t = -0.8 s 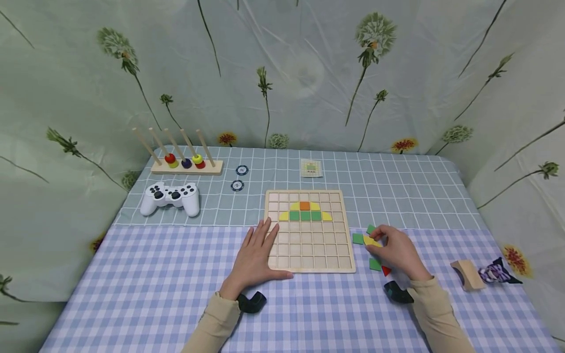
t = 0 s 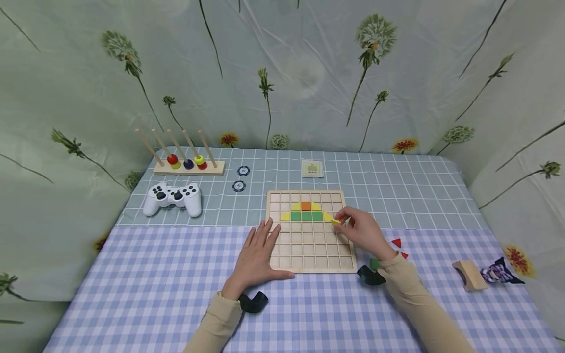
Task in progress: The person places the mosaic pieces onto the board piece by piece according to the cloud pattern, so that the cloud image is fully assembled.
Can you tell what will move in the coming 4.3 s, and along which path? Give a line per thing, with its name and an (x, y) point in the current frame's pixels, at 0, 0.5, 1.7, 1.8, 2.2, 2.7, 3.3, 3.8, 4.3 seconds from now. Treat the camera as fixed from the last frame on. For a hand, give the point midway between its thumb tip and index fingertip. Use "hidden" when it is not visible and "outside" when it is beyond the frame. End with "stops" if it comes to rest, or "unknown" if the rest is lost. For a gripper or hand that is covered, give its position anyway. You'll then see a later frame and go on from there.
yellow quarter-circle tile: (333, 221) (292, 224) (285, 224) stops
green square tile: (359, 239) (359, 239) (359, 239) (359, 239) (359, 239) (359, 239) (358, 238) (359, 239) (321, 228)
right hand: (333, 226) (290, 224) (284, 228) (284, 228) (293, 227) (346, 228) (359, 241) (360, 241) (321, 229)

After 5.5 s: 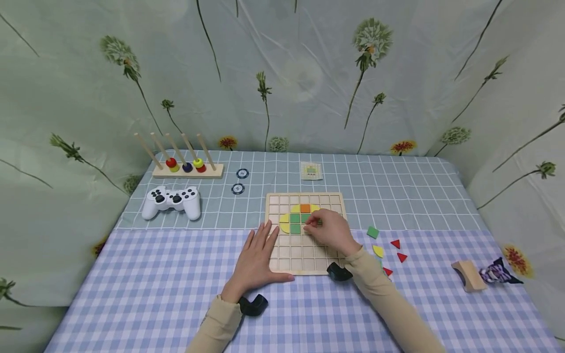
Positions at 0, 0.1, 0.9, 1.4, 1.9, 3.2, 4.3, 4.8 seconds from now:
green square tile: (373, 232) (373, 232) (371, 232) (362, 233) (315, 228) (306, 228) stops
green square tile: (376, 266) (376, 266) (376, 266) (376, 266) (376, 266) (376, 266) (372, 261) (337, 233)
right hand: (304, 229) (315, 228) (373, 234) (360, 237) (316, 229) (336, 233) (368, 264) (336, 235)

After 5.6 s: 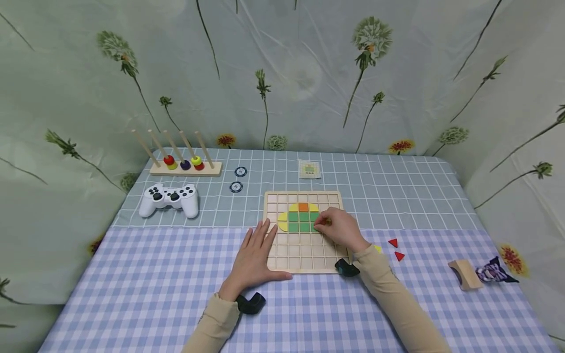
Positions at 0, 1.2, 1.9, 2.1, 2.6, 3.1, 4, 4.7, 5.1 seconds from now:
yellow quarter-circle tile: (379, 249) (375, 247) (364, 243) (355, 235) (338, 224) (330, 222) (326, 227) stops
right hand: (313, 228) (375, 252) (364, 245) (354, 240) (337, 229) (330, 222) (326, 226) (326, 227) (362, 228)

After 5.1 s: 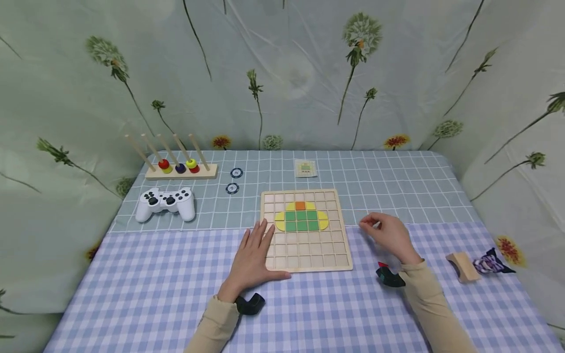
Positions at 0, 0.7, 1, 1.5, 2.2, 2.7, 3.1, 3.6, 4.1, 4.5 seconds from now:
red triangle tile: (393, 237) (397, 236) (399, 235) (385, 232) (332, 226) (295, 235) (290, 238) stops
right hand: (359, 225) (391, 240) (391, 241) (381, 236) (329, 230) (293, 239) (286, 239) (289, 241) (340, 232) (387, 238)

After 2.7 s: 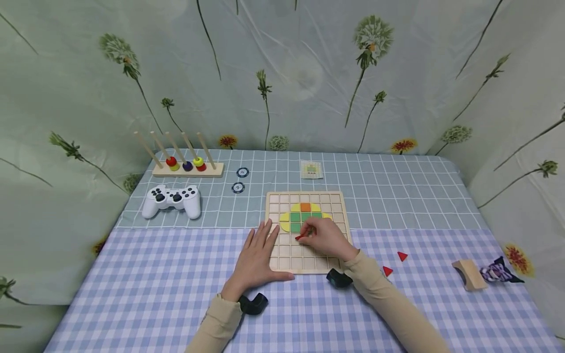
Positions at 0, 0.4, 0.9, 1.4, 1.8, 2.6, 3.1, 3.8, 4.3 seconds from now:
red triangle tile: (402, 256) (402, 256) (402, 256) (402, 256) (402, 256) (405, 253) (401, 252) (332, 235) (308, 239)
right hand: (298, 240) (291, 240) (294, 242) (345, 235) (393, 242) (402, 259) (396, 258) (329, 239) (304, 240)

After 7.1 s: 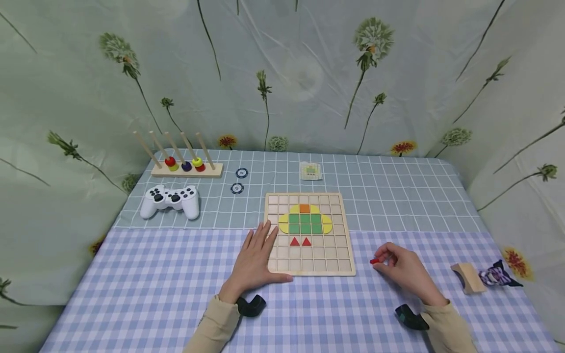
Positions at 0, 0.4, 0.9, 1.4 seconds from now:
red triangle tile: (375, 261) (345, 245) (320, 238) (317, 243)
right hand: (374, 264) (344, 248) (318, 241) (315, 243)

